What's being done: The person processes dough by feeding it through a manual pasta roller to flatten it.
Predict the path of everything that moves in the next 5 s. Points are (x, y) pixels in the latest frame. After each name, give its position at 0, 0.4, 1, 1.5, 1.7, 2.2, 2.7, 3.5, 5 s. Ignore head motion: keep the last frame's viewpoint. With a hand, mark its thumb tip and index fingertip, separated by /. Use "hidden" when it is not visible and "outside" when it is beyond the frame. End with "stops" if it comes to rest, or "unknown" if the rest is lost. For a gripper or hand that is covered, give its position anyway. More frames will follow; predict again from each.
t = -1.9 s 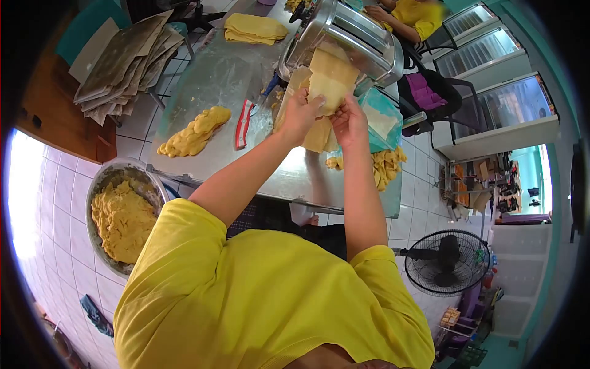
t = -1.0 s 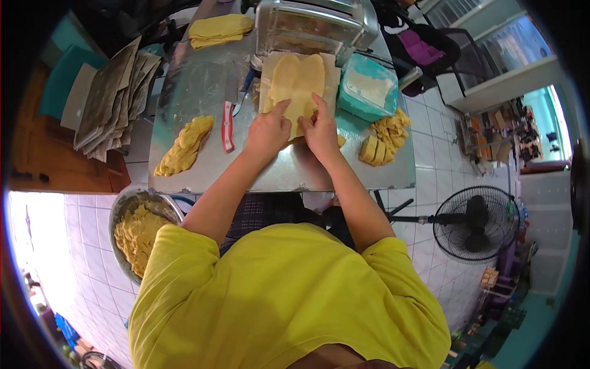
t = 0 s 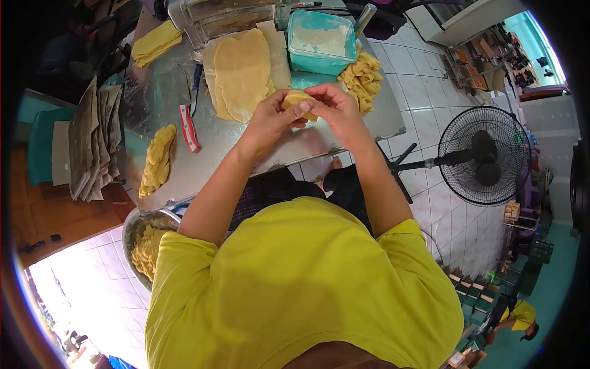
yellow dough portion: (299, 102) (267, 115) (261, 121) (257, 100) (276, 102) (315, 23) (328, 32) outside outside
small dough bit: hidden hidden (285, 121) (321, 107) (322, 108) stops
left hand: (304, 104)/(299, 93) (282, 115)/(284, 110) (269, 119)/(269, 111) (262, 105)/(259, 89) (280, 111)/(276, 85) (276, 84)/(253, 51) (250, 74)/(239, 49) outside outside
right hand: (307, 103)/(304, 92) (286, 129)/(280, 108) (283, 128)/(282, 117) (320, 109)/(317, 99) (290, 109)/(285, 92) (323, 26)/(323, 22) (334, 33)/(330, 32) outside outside

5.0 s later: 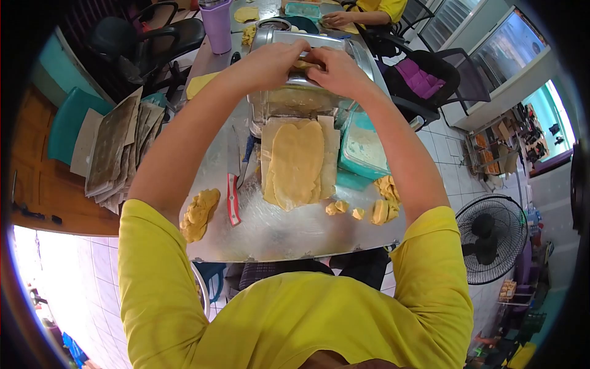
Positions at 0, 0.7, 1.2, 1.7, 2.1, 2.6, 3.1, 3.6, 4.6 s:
yellow dough portion: (302, 65) (290, 67) (301, 115) (297, 121) (294, 126) (293, 132) (295, 145) (294, 155) (294, 155)
small dough scraps: (336, 208) (336, 208) (336, 208) (336, 208) (336, 208) (336, 208) (336, 208) (336, 208) (414, 172)
small dough bit: (358, 213) (358, 213) (358, 213) (358, 213) (358, 213) (358, 213) (358, 213) (377, 201) (414, 175)
left hand: (287, 69)/(303, 53) (291, 105)/(283, 102) (290, 103)/(287, 98) (293, 120)/(292, 117) (292, 135)/(291, 128) (289, 153)/(291, 145) (284, 177)/(277, 153) (282, 190)/(279, 171) (348, 221)/(352, 212)
right hand: (311, 68)/(308, 63) (300, 67)/(297, 64) (290, 73)/(292, 73) (290, 69)/(301, 73) (326, 96)/(324, 88) (305, 149)/(306, 144) (303, 174)/(312, 157) (345, 189)/(351, 171) (405, 177)/(413, 166)

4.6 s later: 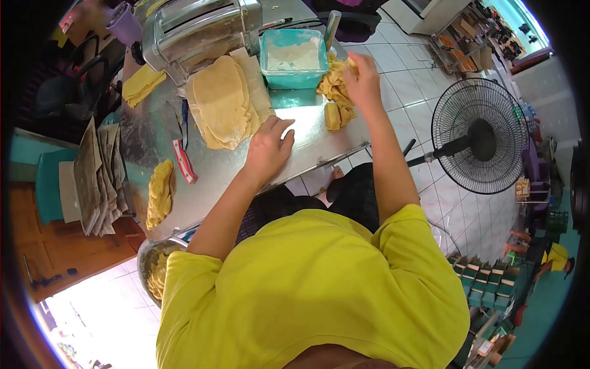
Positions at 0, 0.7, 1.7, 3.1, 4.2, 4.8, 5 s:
yellow dough portion: (332, 116) (312, 114) (258, 95) hidden (181, 22) stops
left hand: (291, 133)/(292, 123) (311, 115)/(307, 103) (265, 101)/(261, 95) (181, 21)/(182, 17) (185, 35)/(182, 27) (201, 50)/(186, 58) (202, 46)/(188, 49)
right hand: (340, 70)/(345, 57) (337, 78)/(352, 53) (269, 85)/(266, 82) (180, 26)/(184, 19) (190, 15)/(188, 12) (192, 19)/(193, 17) (191, 18)/(185, 17)

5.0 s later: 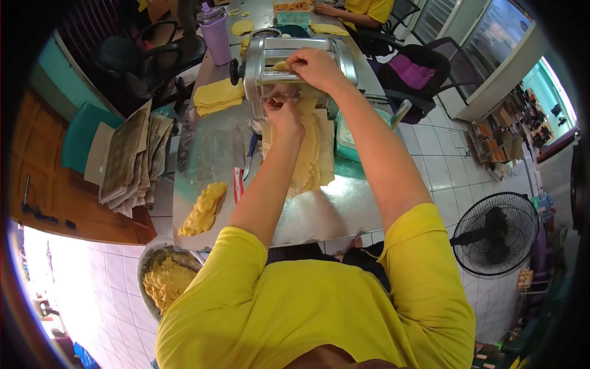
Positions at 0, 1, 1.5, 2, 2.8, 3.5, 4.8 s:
yellow dough portion: (282, 66) (293, 115) (295, 122) (297, 132) (295, 163) (298, 160) (299, 50)
left hand: (291, 93)/(277, 89) (291, 110)/(291, 105) (291, 128)/(295, 122) (287, 151)/(286, 153) (287, 187)/(282, 173) (287, 189)/(286, 181) (292, 51)/(290, 45)
right hand: (296, 64)/(290, 61) (305, 66)/(297, 62) (313, 121)/(308, 121) (307, 156)/(313, 149) (307, 187)/(310, 176) (310, 187)/(308, 175) (305, 45)/(306, 43)

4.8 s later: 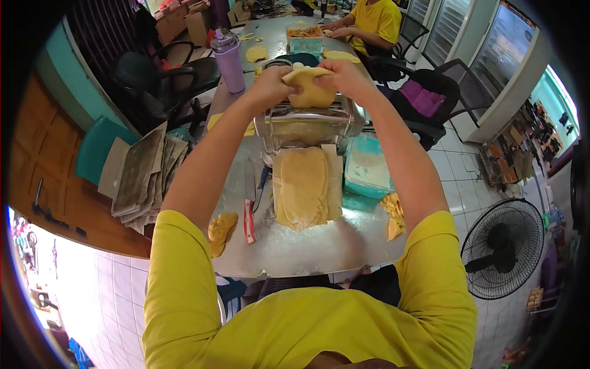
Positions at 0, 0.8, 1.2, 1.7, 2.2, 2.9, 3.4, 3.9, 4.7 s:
yellow dough portion: (309, 87) (303, 93) (296, 102) (293, 105) (289, 104) (308, 146) (304, 150) (307, 159) (302, 182)
left hand: (301, 88)/(300, 81) (306, 89)/(301, 89) (313, 142)/(311, 136) (305, 132)/(303, 125) (302, 132)/(293, 125) (307, 143)/(305, 139) (303, 158)/(305, 151) (302, 177)/(304, 169) (298, 217)/(290, 195)
right hand: (314, 82)/(316, 79) (306, 106)/(306, 94) (303, 101)/(307, 95) (297, 106)/(305, 104) (295, 106)/(303, 105) (298, 101)/(301, 99) (307, 137)/(312, 123) (323, 176)/(322, 174) (317, 209)/(327, 198)

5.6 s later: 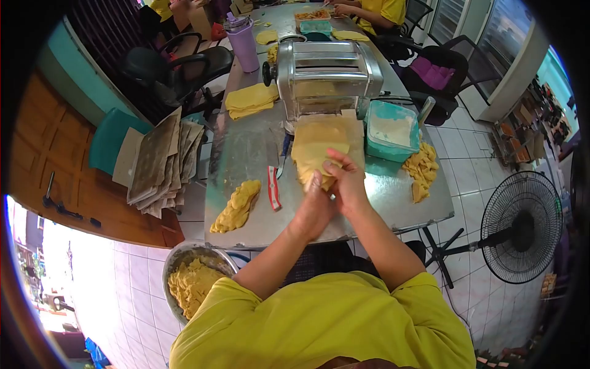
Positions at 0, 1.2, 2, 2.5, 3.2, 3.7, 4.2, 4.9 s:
yellow dough portion: (318, 162) (242, 76) (249, 99) stops
stack of dough sheets: (316, 171) (241, 82) (250, 102) stops
yellow dough lump: (420, 190) (420, 190) (421, 184) (371, 182) (352, 206) (359, 192) (353, 203) (343, 211)
left hand: (312, 171)/(335, 166) (225, 77)/(224, 76) (221, 133)/(221, 122) (371, 186)/(370, 167) (349, 204)/(350, 202) (356, 206)/(354, 184) (353, 201)/(354, 194) (347, 201)/(350, 200)
right hand: (326, 163)/(326, 151) (374, 199)/(380, 186) (418, 190)/(427, 188) (376, 187)/(376, 172) (360, 208)/(355, 195) (364, 195)/(367, 179) (356, 196)/(357, 187) (354, 203)/(349, 195)

